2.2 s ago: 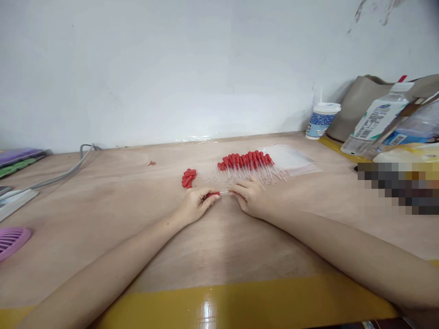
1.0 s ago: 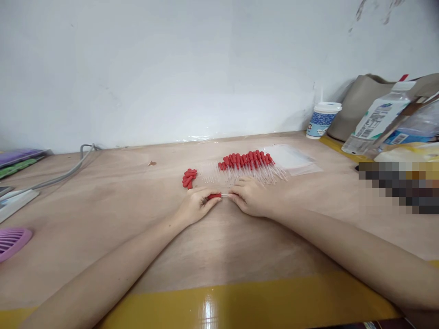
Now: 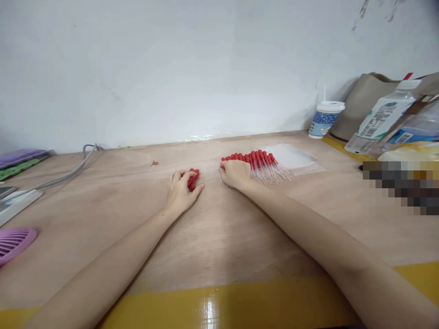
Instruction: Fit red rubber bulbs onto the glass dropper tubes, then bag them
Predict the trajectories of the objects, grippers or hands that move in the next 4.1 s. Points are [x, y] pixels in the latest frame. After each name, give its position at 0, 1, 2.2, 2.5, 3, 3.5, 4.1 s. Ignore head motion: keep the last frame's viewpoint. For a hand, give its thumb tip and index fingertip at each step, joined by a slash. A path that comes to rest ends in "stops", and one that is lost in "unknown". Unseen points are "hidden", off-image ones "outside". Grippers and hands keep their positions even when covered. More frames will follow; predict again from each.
red rubber bulb: hidden hidden [178, 174] [177, 174] [218, 197] [217, 191] [220, 192]
glass dropper tube: hidden [235, 193] [237, 192] [237, 191] [244, 183] [238, 186] [234, 191]
left hand: [201, 185]/[197, 176] [199, 182]/[192, 175] [189, 172]/[187, 173] [188, 171]/[185, 172] [213, 194]/[212, 193] [221, 192]/[223, 192] [225, 195]/[226, 193]
right hand: [221, 168]/[223, 171] [243, 197]/[244, 201] [245, 192]/[250, 193] [246, 191]/[249, 193] [252, 183]/[250, 185] [246, 189]/[243, 190] [240, 193]/[238, 197]

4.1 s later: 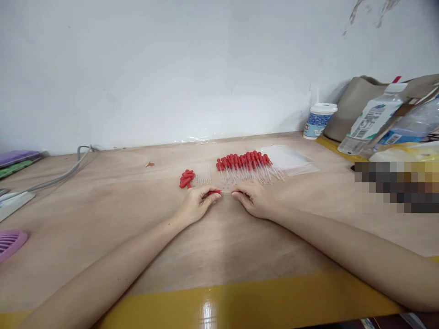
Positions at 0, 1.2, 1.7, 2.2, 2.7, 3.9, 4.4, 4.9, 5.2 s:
red rubber bulb: [215, 193] [214, 194] [215, 198] [216, 200] [229, 166] hidden hidden hidden hidden
glass dropper tube: [228, 192] [228, 192] [229, 197] [229, 199] [236, 183] hidden hidden hidden hidden
red rubber bulb: hidden hidden hidden hidden hidden hidden [179, 183] [207, 192] [212, 196]
glass dropper tube: hidden hidden hidden hidden hidden hidden [224, 169] [238, 186] [234, 192]
left hand: [220, 195]/[221, 194] [220, 197]/[221, 192] [222, 202]/[222, 198] [222, 203]/[224, 198] [212, 194]/[210, 191] [201, 187]/[199, 187] [186, 183]/[184, 184] [203, 194]/[208, 188] [216, 197]/[216, 196]
right hand: [235, 193]/[233, 198] [235, 193]/[234, 194] [234, 196]/[235, 200] [230, 197]/[232, 204] [231, 180]/[234, 189] [211, 173]/[213, 174] [228, 174]/[229, 175] [249, 187]/[243, 188] [243, 192]/[239, 191]

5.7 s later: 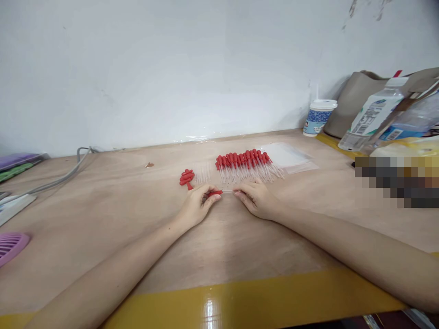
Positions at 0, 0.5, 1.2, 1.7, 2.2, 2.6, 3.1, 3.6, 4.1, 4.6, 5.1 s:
red rubber bulb: [215, 193] [217, 196] [216, 196] [216, 197] [216, 198] [218, 193] [226, 156] stops
glass dropper tube: [229, 192] [230, 195] [232, 194] [231, 196] [229, 197] [234, 197] [230, 166] hidden hidden hidden hidden
red rubber bulb: hidden hidden hidden hidden hidden hidden hidden hidden [187, 187] [207, 189] [215, 193]
left hand: [220, 195]/[219, 194] [222, 198]/[224, 199] [222, 200]/[223, 195] [222, 202]/[223, 197] [222, 202]/[223, 198] [215, 197]/[217, 188] [197, 189]/[193, 186] [197, 188]/[194, 187] [198, 189]/[191, 191] [208, 191]/[212, 186] [219, 196]/[221, 193]
right hand: [238, 194]/[234, 194] [236, 196]/[232, 198] [240, 193]/[237, 192] [238, 195]/[239, 200] [234, 197]/[238, 204] [238, 196]/[244, 204] [231, 165]/[233, 171] [212, 168]/[216, 171] [211, 169]/[213, 170] [246, 188]/[239, 185] [239, 194]/[235, 194]

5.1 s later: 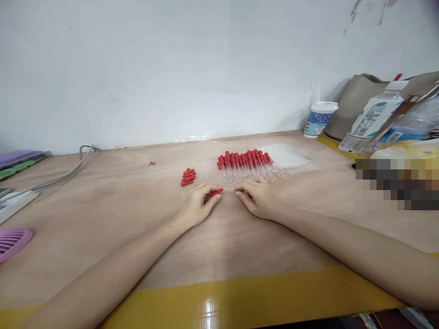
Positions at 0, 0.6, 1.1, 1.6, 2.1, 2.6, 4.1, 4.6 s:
left hand: [220, 195]/[222, 192] [221, 198]/[224, 198] [222, 198]/[224, 192] [222, 200]/[224, 198] [224, 203]/[225, 200] [221, 200]/[223, 193] [190, 180]/[190, 177] [196, 180]/[195, 178]
right hand: [240, 193]/[236, 194] [237, 196]/[233, 198] [238, 195]/[236, 196] [238, 195]/[236, 199] [233, 198]/[234, 205] [234, 198]/[238, 205] [210, 176]/[211, 176] [240, 195]/[240, 194]

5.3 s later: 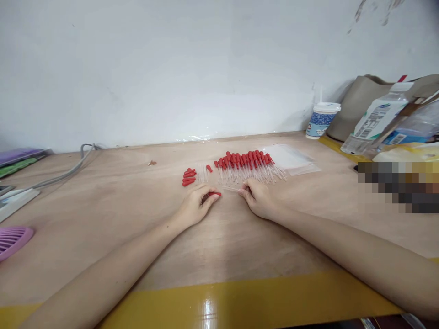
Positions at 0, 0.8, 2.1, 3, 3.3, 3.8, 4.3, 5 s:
red rubber bulb: [214, 194] [216, 193] [218, 200] [232, 160] [228, 157] hidden hidden hidden
glass dropper tube: [235, 190] [229, 194] [230, 199] [239, 173] hidden hidden hidden hidden
red rubber bulb: hidden hidden hidden hidden hidden [187, 181] [187, 180] [207, 190]
glass dropper tube: hidden hidden hidden hidden hidden hidden [224, 188] [231, 195]
left hand: [218, 195]/[221, 195] [220, 197]/[221, 197] [224, 204]/[226, 199] [211, 195]/[212, 195] [211, 196]/[213, 195] [193, 182]/[191, 179] [191, 182]/[193, 181] [211, 191]/[212, 191]
right hand: [241, 190]/[242, 193] [236, 196]/[232, 199] [234, 197]/[238, 204] [232, 168]/[234, 176] [225, 165]/[229, 168] [209, 172]/[212, 174] [230, 195]/[236, 197] [237, 195]/[239, 197]

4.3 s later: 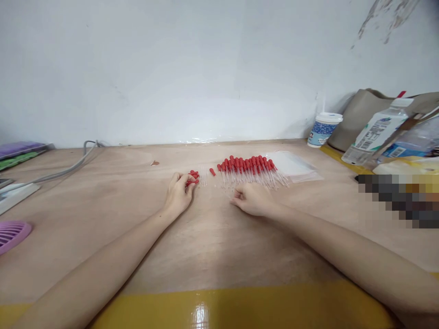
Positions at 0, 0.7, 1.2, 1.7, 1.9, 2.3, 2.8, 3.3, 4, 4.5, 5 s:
red rubber bulb: [190, 182] [210, 193] [218, 194] [221, 203] [222, 205] [219, 201] [219, 203] [219, 204] [222, 161] [220, 165] [220, 165]
glass dropper tube: [227, 192] [234, 199] [232, 196] [233, 202] [234, 203] [234, 200] [233, 202] [232, 203] [226, 172] hidden hidden
left hand: [194, 184]/[196, 183] [214, 194]/[215, 194] [223, 197]/[222, 196] [227, 207]/[227, 207] [229, 208]/[228, 209] [227, 205]/[226, 204] [227, 208]/[227, 205] [227, 207]/[227, 204] [197, 183]/[198, 177] [195, 182]/[195, 181] [200, 183]/[201, 183]
right hand: [233, 199]/[238, 201] [240, 200]/[242, 202] [240, 199]/[237, 201] [240, 201]/[239, 205] [242, 200]/[239, 203] [240, 201]/[238, 205] [240, 202]/[239, 206] [236, 203]/[239, 211] [225, 171]/[228, 179] [218, 170]/[225, 174] [212, 174]/[215, 176]

